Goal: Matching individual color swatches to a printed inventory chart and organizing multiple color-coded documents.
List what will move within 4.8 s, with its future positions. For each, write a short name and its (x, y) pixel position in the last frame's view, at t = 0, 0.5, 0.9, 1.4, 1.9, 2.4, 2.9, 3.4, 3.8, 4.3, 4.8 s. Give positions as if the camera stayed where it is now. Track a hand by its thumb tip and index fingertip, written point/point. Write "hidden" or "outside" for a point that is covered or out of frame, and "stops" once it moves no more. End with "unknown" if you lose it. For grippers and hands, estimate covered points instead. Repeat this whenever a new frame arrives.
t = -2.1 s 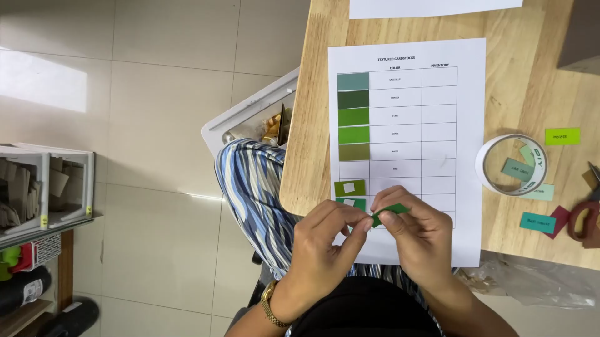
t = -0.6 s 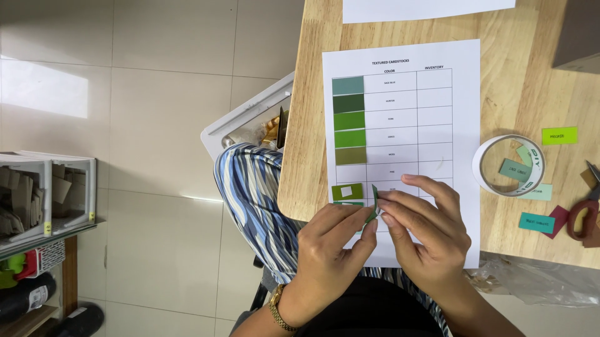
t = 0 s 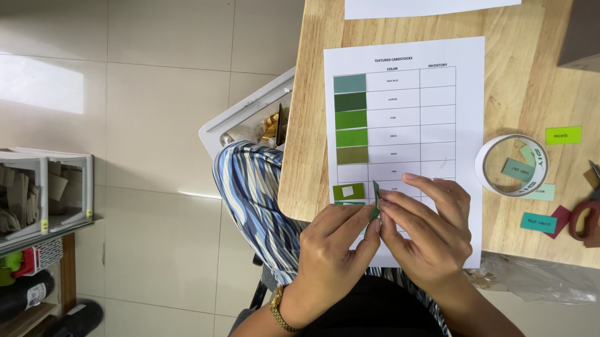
dark green cardstock swatch: (375, 203) (376, 202) (284, 188) (206, 214) (223, 192) (258, 187) (358, 169) (346, 171) stops
left hand: (376, 220)/(375, 211) (365, 217)/(371, 214) (279, 205)/(288, 205) (202, 228)/(217, 227) (218, 204)/(232, 206) (271, 194)/(272, 201) (319, 185)/(317, 173) (325, 174)/(332, 173) (325, 173)/(332, 175) (326, 171)/(331, 174) (325, 171)/(336, 173)
right hand: (388, 201)/(383, 207) (411, 204)/(405, 202) (363, 166)/(364, 172) (257, 108)/(254, 125) (246, 117)/(247, 122) (262, 202)/(244, 168) (364, 182)/(356, 171) (357, 181)/(351, 175) stops

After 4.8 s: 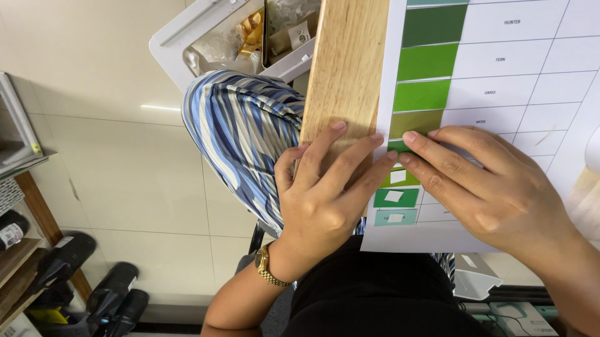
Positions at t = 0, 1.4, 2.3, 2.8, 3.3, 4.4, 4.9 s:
olive green cardstock swatch: (399, 177) (434, 237) (466, 239) (465, 230) (460, 232) (433, 233) (420, 233)
left hand: (377, 155)/(392, 156) (417, 268)/(405, 265) (459, 269)/(459, 254) (470, 267)/(475, 253) (472, 269)/(472, 257) (439, 266)/(438, 255) (417, 265)/(423, 257)
right hand: (416, 161)/(410, 155) (415, 245)/(418, 243) (462, 242)/(551, 236) (472, 244)/(483, 238) (490, 239)/(484, 234) (463, 246)/(458, 243) (438, 243)/(434, 238)

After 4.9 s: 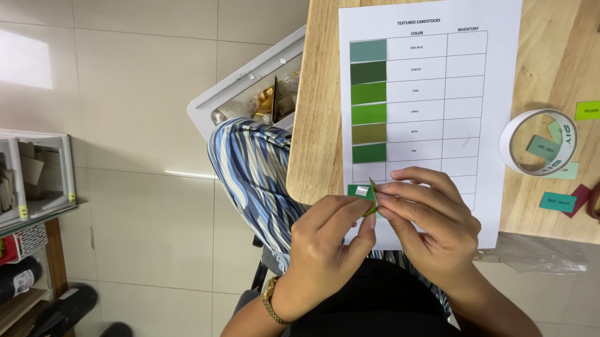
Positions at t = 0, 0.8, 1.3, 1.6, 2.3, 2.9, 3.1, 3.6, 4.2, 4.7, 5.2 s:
olive green cardstock swatch: (373, 198) (372, 194) (371, 190) (371, 190) (375, 192) (238, 194) (223, 198) (343, 182) (365, 171) stops
left hand: (369, 214)/(370, 205) (370, 211)/(371, 206) (362, 205)/(369, 204) (364, 204)/(369, 203) (363, 210)/(366, 204) (233, 209)/(234, 193) (218, 210)/(218, 197) (334, 196)/(338, 175) (344, 174)/(344, 169) (343, 176)/(348, 168) (343, 177)/(349, 170)
right hand: (383, 200)/(380, 195) (383, 201)/(379, 197) (382, 194)/(377, 191) (380, 194)/(379, 196) (383, 200)/(383, 203) (260, 104)/(269, 114) (270, 92)/(258, 103) (344, 201)/(348, 163) (368, 179)/(367, 175) (367, 174)/(364, 171) (369, 174)/(363, 171)

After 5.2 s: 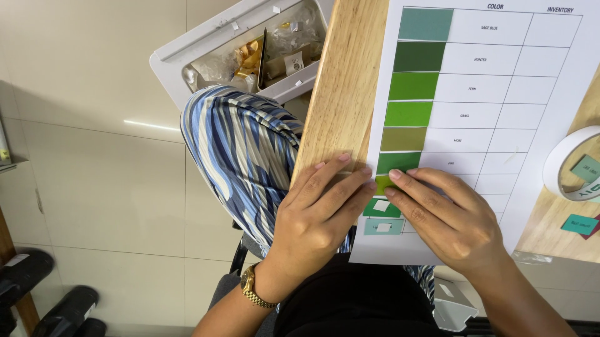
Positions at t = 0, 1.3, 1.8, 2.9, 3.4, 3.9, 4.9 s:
emerald green cardstock swatch: (382, 208) (376, 207) (322, 226) (446, 255) (454, 249) (454, 247) (310, 201)
left hand: (365, 193)/(374, 185) (370, 200)/(349, 161) (306, 231)/(295, 220) (427, 273)/(372, 211) (439, 277)/(423, 258) (442, 275)/(426, 255) (293, 214)/(223, 187)
right hand: (397, 190)/(390, 186) (414, 192)/(403, 181) (396, 247)/(431, 198) (467, 252)/(532, 247) (458, 255)/(458, 251) (470, 260)/(457, 249) (363, 186)/(371, 190)

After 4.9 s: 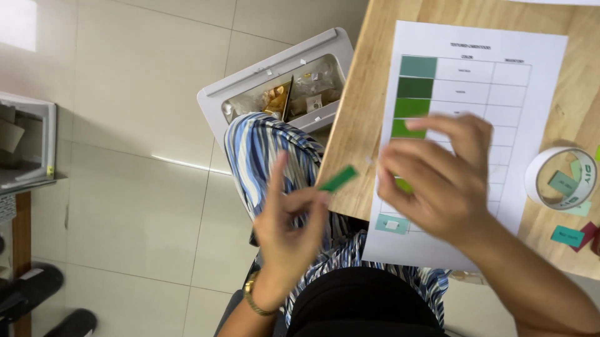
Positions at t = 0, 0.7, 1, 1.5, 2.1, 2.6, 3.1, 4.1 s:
emerald green cardstock swatch: (338, 179) (294, 173) (421, 176) (401, 200) (401, 194) stops
left hand: (323, 193)/(279, 157) (284, 185)/(263, 142) (379, 183)/(373, 133) (378, 209)/(384, 204) (378, 202)/(382, 202) (378, 202)/(382, 201) (377, 205)/(382, 199) (383, 221)/(390, 199)
right hand: (380, 161)/(386, 165) (306, 171)/(282, 135) (422, 194)/(426, 175) (406, 211)/(409, 206) (407, 203)/(408, 205) (408, 203)/(405, 203) (405, 204)/(407, 205) (401, 209)/(398, 201)

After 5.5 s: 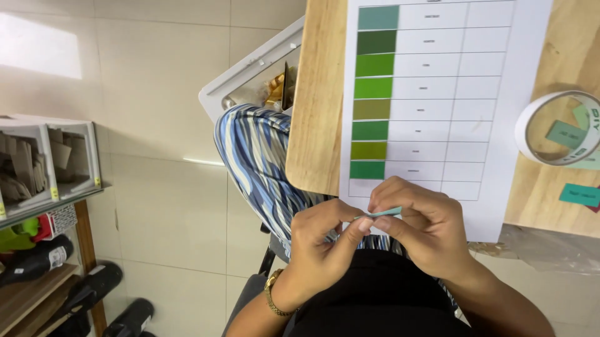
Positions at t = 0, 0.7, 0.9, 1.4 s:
light teal cardstock swatch: (382, 213) (399, 196) (405, 191) (402, 189)
left hand: (368, 221)/(366, 229) (399, 212)/(403, 214) (409, 211)/(415, 201) (407, 209)/(409, 199)
right hand: (376, 219)/(374, 216) (403, 203)/(412, 196) (410, 200)/(423, 185) (422, 190)/(417, 184)

